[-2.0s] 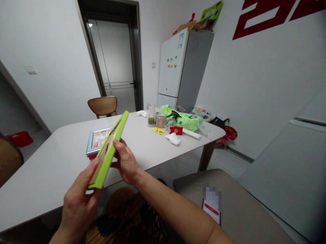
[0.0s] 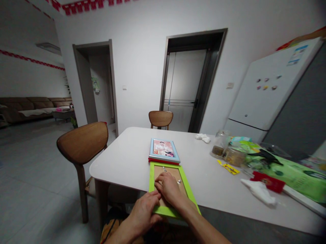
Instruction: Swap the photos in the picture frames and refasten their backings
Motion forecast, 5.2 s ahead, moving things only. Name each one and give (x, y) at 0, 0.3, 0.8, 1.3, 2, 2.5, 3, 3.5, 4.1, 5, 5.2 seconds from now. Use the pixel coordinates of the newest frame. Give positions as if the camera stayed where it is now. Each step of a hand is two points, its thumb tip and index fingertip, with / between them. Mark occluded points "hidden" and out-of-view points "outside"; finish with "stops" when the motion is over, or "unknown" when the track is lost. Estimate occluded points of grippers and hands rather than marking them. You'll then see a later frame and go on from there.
lime green picture frame: (171, 188) (170, 188) (170, 189) (170, 190) (170, 189) (170, 188) (176, 190) (172, 189) (177, 189) (178, 191) (178, 192)
green frame's brown backing board: (171, 188) (170, 187) (169, 189) (168, 188) (169, 188) (170, 186) (156, 179) (133, 176) (129, 179) stops
photo of girl in yellow dress: hidden hidden hidden hidden hidden hidden (177, 175) (177, 175) (173, 184) (151, 185) (151, 186)
left hand: (160, 218)/(164, 200) (158, 218)/(162, 197) (158, 217)/(162, 198) (158, 218)/(161, 197) (158, 216)/(162, 197) (158, 218)/(163, 201) (149, 181)/(149, 177) (124, 177)/(123, 170) (188, 211)/(183, 185) (137, 195)/(135, 182) (136, 197)/(133, 185)
right hand: (157, 182)/(155, 183) (158, 179)/(158, 181) (165, 171)/(165, 169) (173, 200)/(164, 187) (170, 200)/(167, 192) (175, 191)/(170, 181) (162, 184)/(159, 177) (189, 189)/(188, 180) (189, 182)/(184, 173) (195, 187)/(194, 182) (194, 187)/(194, 183)

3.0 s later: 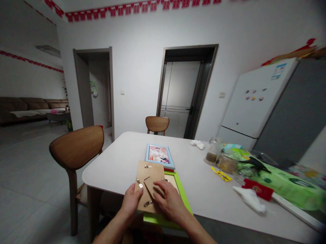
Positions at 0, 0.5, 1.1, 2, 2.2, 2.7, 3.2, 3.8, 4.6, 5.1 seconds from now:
green frame's brown backing board: (151, 186) (128, 183) (123, 187) (123, 187) (123, 187) (123, 187) (123, 187) (123, 187) (124, 186) (136, 188)
photo of girl in yellow dress: (172, 182) (172, 182) (168, 192) (146, 193) (145, 193) (145, 193) (146, 179) (177, 197) (172, 198) (173, 199)
left hand: (144, 188)/(144, 184) (119, 183)/(118, 176) (181, 220)/(177, 193) (131, 203)/(129, 189) (130, 206)/(128, 192) (143, 214)/(150, 197) (139, 179)/(141, 175) (159, 224)/(157, 199) (139, 219)/(143, 195) (125, 196)/(134, 187)
right hand: (157, 192)/(154, 184) (183, 196)/(183, 187) (183, 190)/(178, 180) (189, 195)/(188, 189) (188, 195)/(188, 191) (188, 195)/(188, 192) (170, 188)/(165, 187) (185, 190)/(176, 184) (180, 189)/(183, 190) (143, 191)/(144, 180)

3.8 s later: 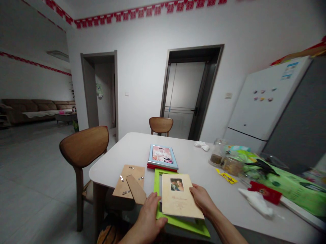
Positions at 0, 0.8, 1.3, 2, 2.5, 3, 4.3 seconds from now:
green frame's brown backing board: (130, 183) (129, 181) (140, 183) (175, 195) stops
left hand: (162, 220)/(160, 197) (143, 215)/(147, 192) (129, 193)/(138, 184) (175, 209)/(179, 201) (173, 229)/(173, 210) (171, 227)/(170, 204) (170, 227)/(170, 207)
right hand: (188, 189)/(179, 183) (183, 188)/(186, 190) (147, 187)/(148, 178) (191, 209)/(188, 199) (186, 214)/(183, 199) (185, 192)/(182, 193) (168, 195)/(164, 192)

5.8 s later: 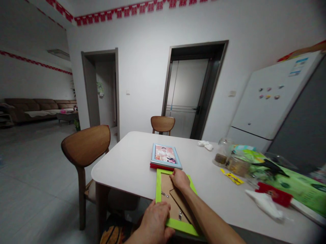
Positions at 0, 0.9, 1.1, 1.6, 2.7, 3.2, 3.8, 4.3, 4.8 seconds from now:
lime green picture frame: (178, 200) (204, 177) (217, 187) (233, 193) (218, 191) stops
photo of girl in yellow dress: hidden hidden (219, 186) (232, 192) (218, 191) stops
light blue picture frame: (166, 155) (166, 155) (166, 155) (166, 155) (164, 157) (176, 175) (166, 197) stops
blue frame's brown backing board: hidden hidden hidden hidden hidden (175, 174) (166, 195) stops
left hand: (173, 234)/(172, 214) (198, 200)/(196, 196) (201, 189)/(187, 170) (213, 210)/(210, 195) unknown
right hand: (169, 173)/(172, 175) (193, 194)/(181, 192) (209, 190)/(204, 182) (234, 190)/(230, 186) (165, 169)/(163, 167) (196, 167)/(187, 161) (184, 196)/(181, 186) (181, 194)/(177, 194) (173, 183)/(169, 181)

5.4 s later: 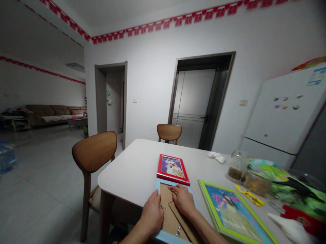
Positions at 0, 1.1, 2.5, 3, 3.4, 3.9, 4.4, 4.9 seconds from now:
light blue picture frame: (174, 211) (177, 210) (176, 210) (180, 206) (185, 209) (180, 211) stops
blue frame's brown backing board: (174, 211) (176, 209) (138, 193) stops
pink portrait photo: hidden hidden (176, 210) (180, 205) (174, 190) (154, 200) (154, 201) (162, 184)
left hand: (160, 209)/(162, 194) (160, 207)/(162, 193) (130, 184)/(131, 186) (185, 226)/(181, 198) (175, 212)/(182, 191) (141, 206)/(141, 195) (147, 230)/(155, 206) (154, 188)/(158, 185)
right hand: (173, 192)/(170, 187) (183, 232)/(176, 229) (197, 214)/(196, 199) (198, 200)/(199, 190) (196, 200)/(199, 188) (200, 211)/(199, 201) (198, 212)/(197, 210) (179, 199)/(175, 193)

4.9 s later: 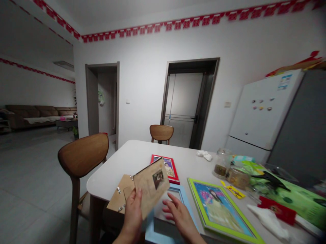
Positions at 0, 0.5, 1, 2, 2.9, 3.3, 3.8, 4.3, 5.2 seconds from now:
blue frame's brown backing board: (124, 195) (124, 195) (124, 195) (128, 195) (169, 211) (167, 209) stops
pink portrait photo: (152, 186) (179, 214) (172, 213) (172, 211) hidden hidden hidden hidden hidden
left hand: (143, 190)/(148, 187) (155, 224)/(152, 201) outside/(160, 214) (121, 217)/(126, 195) (169, 240)/(168, 216) (167, 241)/(165, 216) outside/(161, 223) outside/(162, 220) outside/(161, 224)
right hand: (168, 199)/(165, 193) (187, 204)/(186, 193) (181, 202)/(177, 195) (146, 210)/(146, 201) unknown

